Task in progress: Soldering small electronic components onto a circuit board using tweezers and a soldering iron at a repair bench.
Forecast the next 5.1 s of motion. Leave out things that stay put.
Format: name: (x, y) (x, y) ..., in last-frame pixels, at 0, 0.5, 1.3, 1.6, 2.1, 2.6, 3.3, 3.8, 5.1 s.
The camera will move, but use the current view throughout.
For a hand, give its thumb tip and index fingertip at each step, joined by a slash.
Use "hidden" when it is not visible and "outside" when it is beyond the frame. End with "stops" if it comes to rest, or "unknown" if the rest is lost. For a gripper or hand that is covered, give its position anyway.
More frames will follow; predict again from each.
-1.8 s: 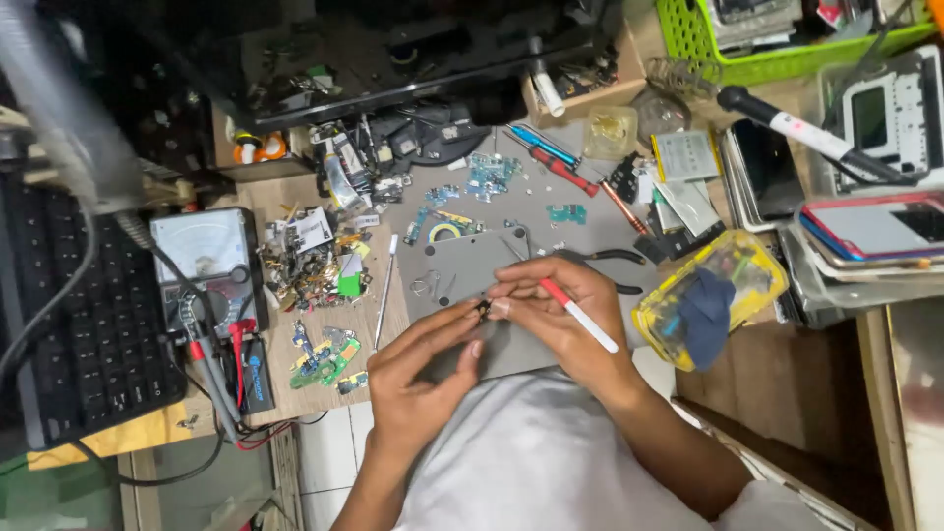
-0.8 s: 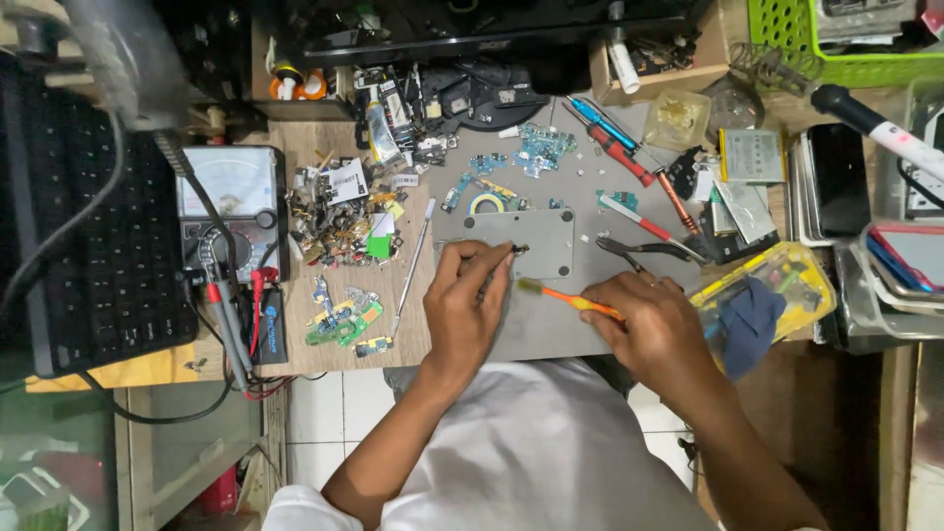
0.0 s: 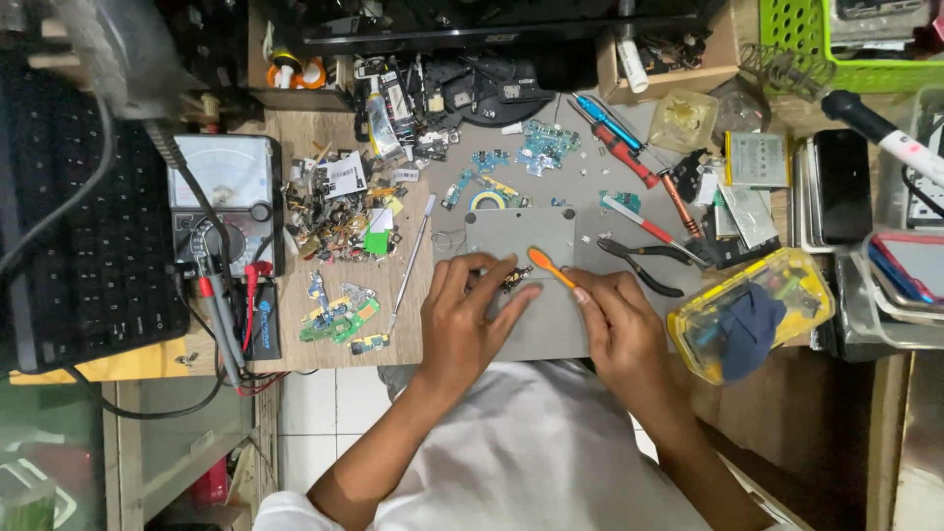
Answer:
small dark circuit board: (515, 277) (521, 259) (522, 243) (521, 241) (528, 238) (525, 240) (525, 242) (526, 235) (520, 242)
orange toothbrush: (571, 283) (588, 281) (576, 264) (574, 261) (569, 266) (581, 257) (575, 262) (612, 261) (571, 258)
left hand: (533, 287)/(513, 262) (522, 266)/(521, 251) (528, 249)/(527, 233) (528, 248)/(529, 231) (531, 248)/(528, 229) (528, 251)/(528, 230) (530, 252)/(530, 233) (525, 248)/(528, 234) (523, 257)/(523, 245)
right hand: (579, 289)/(563, 273) (597, 285)/(581, 265) (594, 284)/(569, 262) (597, 274)/(569, 253) (591, 281)/(563, 260) (606, 274)/(580, 253) (594, 278)/(568, 256) (633, 280)/(610, 252) (594, 272)/(567, 250)

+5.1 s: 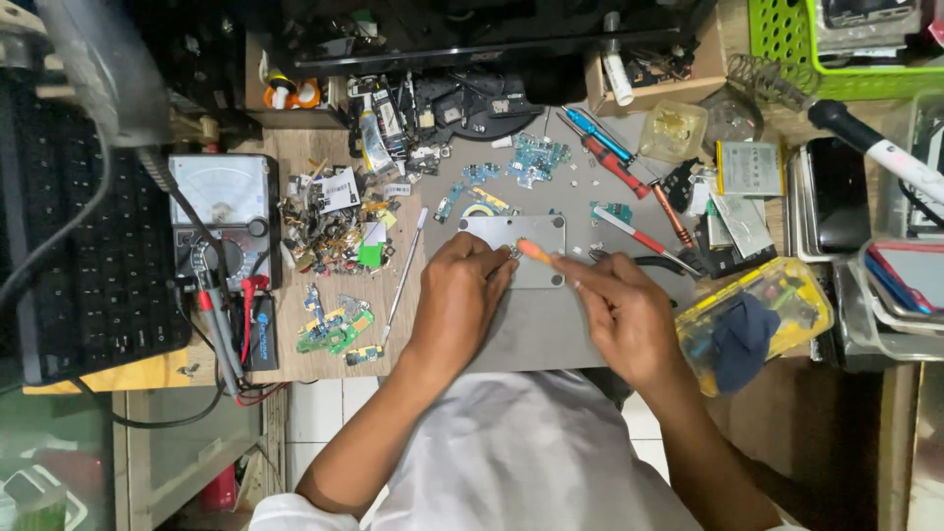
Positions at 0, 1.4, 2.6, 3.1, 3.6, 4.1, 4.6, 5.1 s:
red-handled craft knife: (646, 240) (646, 240) (674, 228) (728, 216) (746, 195) (743, 185) (634, 240) (630, 231)
orange toothbrush: (562, 267) (550, 304) (565, 317) stops
left hand: (513, 267)/(513, 255) outside (455, 274)/(447, 267) (508, 275)/(493, 251) (513, 266)/(503, 247) (509, 268)/(499, 248) (504, 274)/(494, 252) (505, 275)/(495, 253)
right hand: (584, 281)/(556, 260) (539, 336)/(552, 301) (669, 239)/(672, 226) (709, 221)/(758, 208) (742, 194)/(748, 190) (710, 186)/(721, 174) (649, 254)/(636, 237) (637, 151)/(640, 171)

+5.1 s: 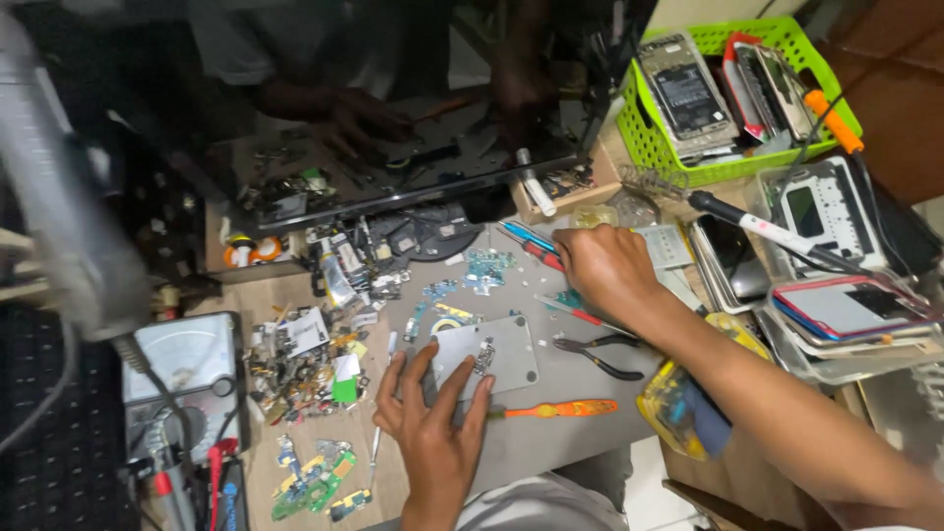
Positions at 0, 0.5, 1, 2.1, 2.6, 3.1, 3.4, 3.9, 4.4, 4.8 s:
curved metal tweezers: hidden (557, 237) (659, 250) (631, 244) (641, 269) (552, 369) (541, 365) (541, 358) stops
right hand: (572, 249)/(579, 264) (557, 248)/(562, 240) (671, 259)/(667, 250) (629, 249)/(627, 231) (648, 278)/(642, 261) (562, 380)/(555, 365) (543, 371)/(538, 361) (543, 362)/(540, 355) stops

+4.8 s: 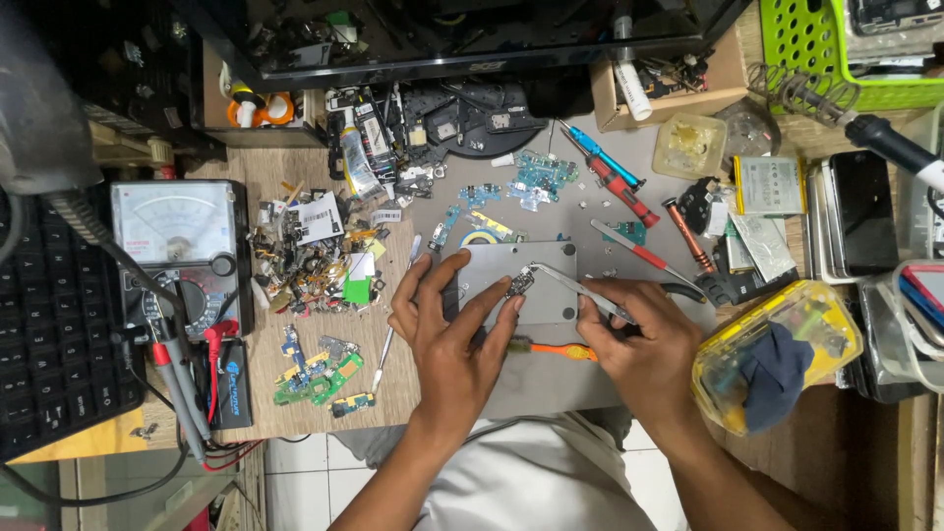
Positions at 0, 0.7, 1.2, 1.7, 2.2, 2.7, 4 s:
curved metal tweezers: (587, 294) (582, 297) (579, 302) (580, 300) (578, 300) (575, 304) (733, 178)
right hand: (585, 296)/(584, 286) (582, 302)/(584, 294) (579, 312)/(585, 294) (578, 309)/(584, 292) (576, 308)/(580, 295) (573, 315)/(580, 300) (725, 181)/(744, 172)

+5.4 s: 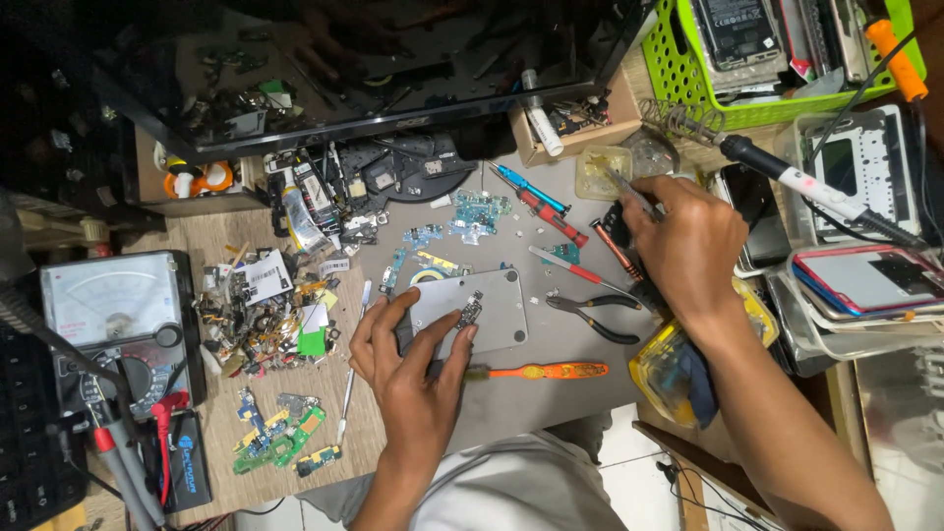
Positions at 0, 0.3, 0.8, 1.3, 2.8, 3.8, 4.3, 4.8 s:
curved metal tweezers: (634, 195) (635, 196) (635, 196) (690, 208) (651, 201) (510, 334) (499, 333) (496, 332)
right hand: (629, 198)/(640, 189) (629, 195)/(640, 185) (629, 195)/(641, 187) (683, 202)/(704, 202) (652, 205)/(659, 205) (515, 347)/(521, 337) (503, 349)/(512, 340) (502, 349)/(510, 336)

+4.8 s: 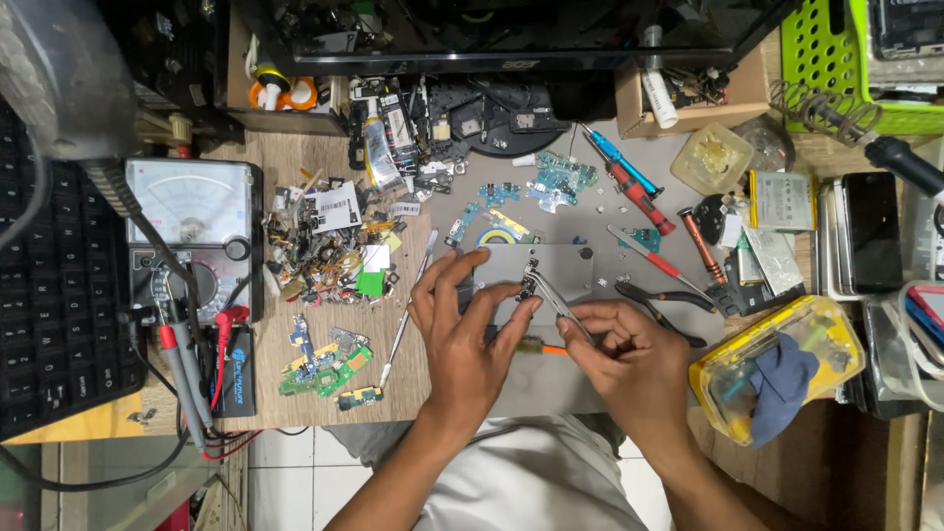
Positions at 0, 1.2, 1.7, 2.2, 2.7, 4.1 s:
curved metal tweezers: (562, 307) (564, 308) (570, 308) (577, 309) (610, 310) (574, 311)
left hand: (534, 300)/(518, 290) (533, 299)/(519, 290) (536, 300)/(519, 290) (531, 298)/(519, 291) (520, 306)/(531, 304) (520, 308)/(533, 311)
right hand: (565, 325)/(575, 314) (567, 326)/(579, 315) (574, 324)/(586, 312) (583, 323)/(588, 314) (617, 338)/(627, 325) (580, 333)/(587, 323)

